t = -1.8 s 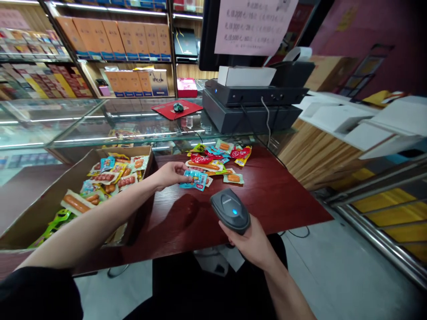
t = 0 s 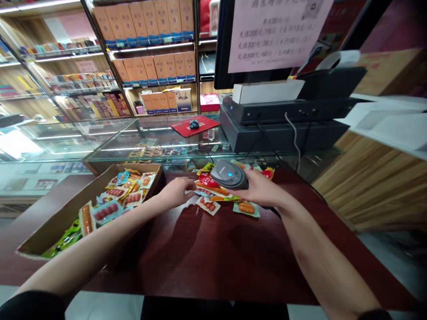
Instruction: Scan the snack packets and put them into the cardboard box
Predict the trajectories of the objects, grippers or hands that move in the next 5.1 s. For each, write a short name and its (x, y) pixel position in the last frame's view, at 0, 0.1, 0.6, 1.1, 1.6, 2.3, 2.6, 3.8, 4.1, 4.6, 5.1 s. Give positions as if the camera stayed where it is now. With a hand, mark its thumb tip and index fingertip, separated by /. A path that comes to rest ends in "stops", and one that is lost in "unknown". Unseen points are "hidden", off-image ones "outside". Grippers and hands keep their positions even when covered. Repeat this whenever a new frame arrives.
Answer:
gray barcode scanner: (230, 175) (229, 176) (227, 176) (204, 182) (203, 188) (204, 186) (203, 187) (224, 173) (222, 173) (215, 177) (212, 180)
red snack pouch: (207, 181) (207, 181) (206, 185) (184, 189) (182, 176) (182, 174) (148, 166) (111, 188) stops
long yellow sausage packet: (211, 188) (211, 188) (211, 188) (211, 188) (211, 188) (211, 188) (211, 188) (215, 198) (199, 189) (173, 173) (173, 177)
left hand: (192, 193)/(193, 190) (197, 192)/(201, 183) (208, 186)/(201, 185) (182, 189)/(180, 185) (176, 179)/(175, 176) (174, 178)/(173, 175) (137, 171)/(136, 168) (205, 209)/(210, 199) (193, 193)/(195, 190) (168, 174)/(168, 172) (168, 177)/(169, 174)
right hand: (226, 191)/(222, 176) (228, 192)/(222, 177) (225, 188)/(223, 182) (200, 194)/(199, 187) (200, 199)/(200, 189) (201, 198)/(201, 186) (200, 199)/(198, 191) (220, 186)/(217, 175) (217, 185)/(215, 177) (211, 191)/(209, 182) (207, 194)/(205, 186)

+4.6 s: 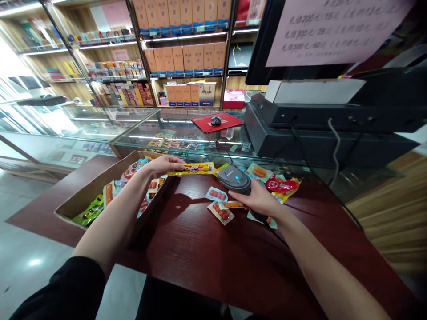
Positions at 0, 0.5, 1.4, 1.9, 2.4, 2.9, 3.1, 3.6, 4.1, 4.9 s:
gray barcode scanner: (234, 179) (231, 182) (232, 181) (247, 176) (249, 176) (239, 180) (226, 192) (220, 196) (219, 198) (230, 188)
long yellow sausage packet: (191, 168) (191, 171) (103, 205) stops
small blue mini-sausage packet: (217, 195) (217, 195) (217, 195) (217, 195) (221, 195) (201, 182) (191, 177) (192, 179) (192, 180) (139, 194)
left hand: (186, 168)/(186, 166) (185, 171)/(186, 169) (108, 163)/(111, 166) (209, 189)/(206, 186) (213, 201)/(224, 195) (204, 183)/(201, 183) (194, 180)/(191, 177) (194, 181)/(191, 177) (193, 182)/(192, 177) (136, 173)/(136, 169)
right hand: (228, 192)/(227, 182) (224, 195)/(222, 186) (225, 197)/(228, 197) (240, 191)/(237, 182) (242, 191)/(243, 186) (233, 197)/(231, 186) (221, 208)/(219, 193) (216, 211)/(214, 197) (215, 213)/(213, 197) (225, 204)/(224, 197)

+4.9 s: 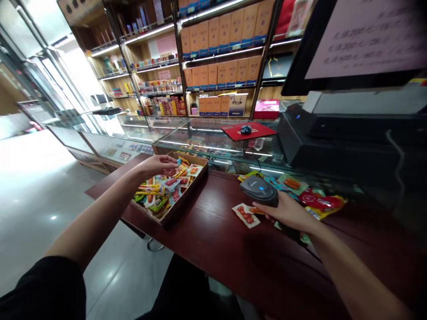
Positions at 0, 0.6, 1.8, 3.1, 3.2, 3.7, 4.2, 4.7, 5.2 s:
gray barcode scanner: (260, 190) (284, 184) (252, 199) (262, 192) (271, 188) (294, 182) (283, 187) (265, 195) (260, 197)
small yellow mini-sausage packet: (246, 216) (248, 217) (227, 179) (179, 185) stops
long thin yellow sausage packet: (256, 211) (256, 211) (256, 211) (256, 211) (256, 211) (257, 207) (241, 206) (224, 193) (218, 187)
left hand: (178, 166)/(177, 164) (245, 228)/(256, 214) (229, 178)/(226, 175) (180, 164)/(180, 163) (194, 168)/(193, 166) (251, 211)/(250, 202) (235, 206)/(234, 205) (221, 187)/(220, 186) (225, 180)/(225, 179)
right hand: (253, 204)/(252, 198) (276, 198)/(273, 190) (248, 212)/(245, 199) (258, 204)/(259, 199) (263, 202)/(264, 197) (285, 196)/(283, 188) (276, 200)/(276, 196) (260, 209)/(259, 200) (257, 211)/(253, 196)

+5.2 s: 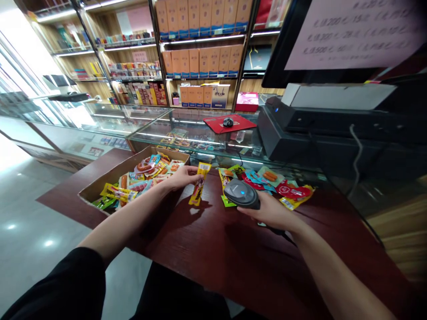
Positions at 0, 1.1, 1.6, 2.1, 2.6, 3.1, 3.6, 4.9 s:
gray barcode scanner: (242, 194) (241, 195) (240, 195) (260, 185) (285, 176) (276, 180) (246, 192) (236, 200)
long thin yellow sausage packet: (199, 184) (196, 192) (150, 171) (124, 201) stops
green sausage packet: (228, 202) (228, 202) (228, 202) (228, 202) (228, 202) (232, 195) (204, 179) (206, 194)
left hand: (206, 178)/(207, 175) (205, 188)/(207, 186) (163, 165)/(164, 161) (174, 169)/(174, 166) (233, 203)/(231, 194) (229, 196)/(227, 195) (203, 179)/(199, 181) (203, 198)/(203, 194)
right hand: (238, 208)/(234, 193) (235, 209)/(233, 196) (235, 210)/(232, 196) (251, 200)/(253, 195) (274, 191)/(282, 195) (267, 194)/(265, 188) (243, 207)/(239, 194) (234, 216)/(231, 201)

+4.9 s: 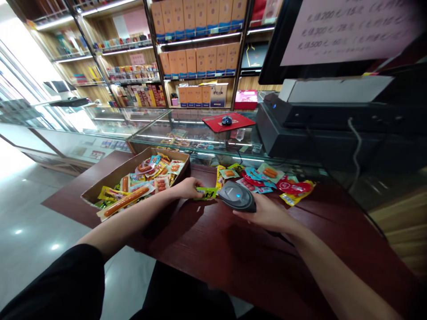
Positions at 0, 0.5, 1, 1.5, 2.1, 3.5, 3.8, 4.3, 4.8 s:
gray barcode scanner: (236, 197) (237, 198) (240, 196) (240, 197) (240, 196) (263, 182) (265, 180) (252, 187) (238, 191)
green sausage packet: (207, 193) (209, 186) (206, 180) (209, 181) (208, 184) (139, 184) stops
yellow sausage packet: (220, 177) (220, 177) (220, 177) (220, 177) (220, 177) (220, 177) (221, 184) (209, 188) (203, 192)
left hand: (203, 196)/(204, 193) (209, 191)/(206, 186) (206, 182)/(201, 178) (206, 185)/(202, 180) (204, 189)/(203, 183) (214, 190)/(210, 183) (224, 188)/(222, 180) (211, 194)/(209, 188) (203, 195)/(200, 189)
right hand: (234, 213)/(231, 198) (233, 213)/(229, 197) (237, 211)/(233, 195) (236, 212)/(232, 196) (235, 212)/(233, 200) (254, 196)/(261, 202) (258, 193)/(263, 201) (246, 201)/(250, 202) unknown

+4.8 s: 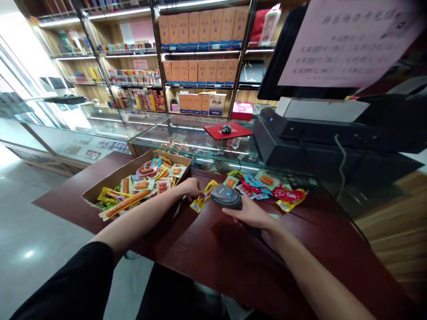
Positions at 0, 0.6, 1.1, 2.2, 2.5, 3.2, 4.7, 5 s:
gray barcode scanner: (239, 195) (224, 199) (223, 200) (235, 189) (268, 181) (260, 187) (230, 199) (228, 201)
yellow sausage packet: (204, 196) (204, 175) (205, 175) (154, 179) stops
green sausage packet: (231, 182) (231, 182) (231, 182) (231, 182) (231, 182) (223, 184) (205, 186) (201, 184)
left hand: (204, 199)/(201, 193) (212, 181)/(204, 177) (211, 179)/(204, 177) (159, 157)/(152, 156) (212, 178)/(205, 174) (219, 190)/(221, 184) (208, 185)/(206, 183) (203, 183)/(201, 181)

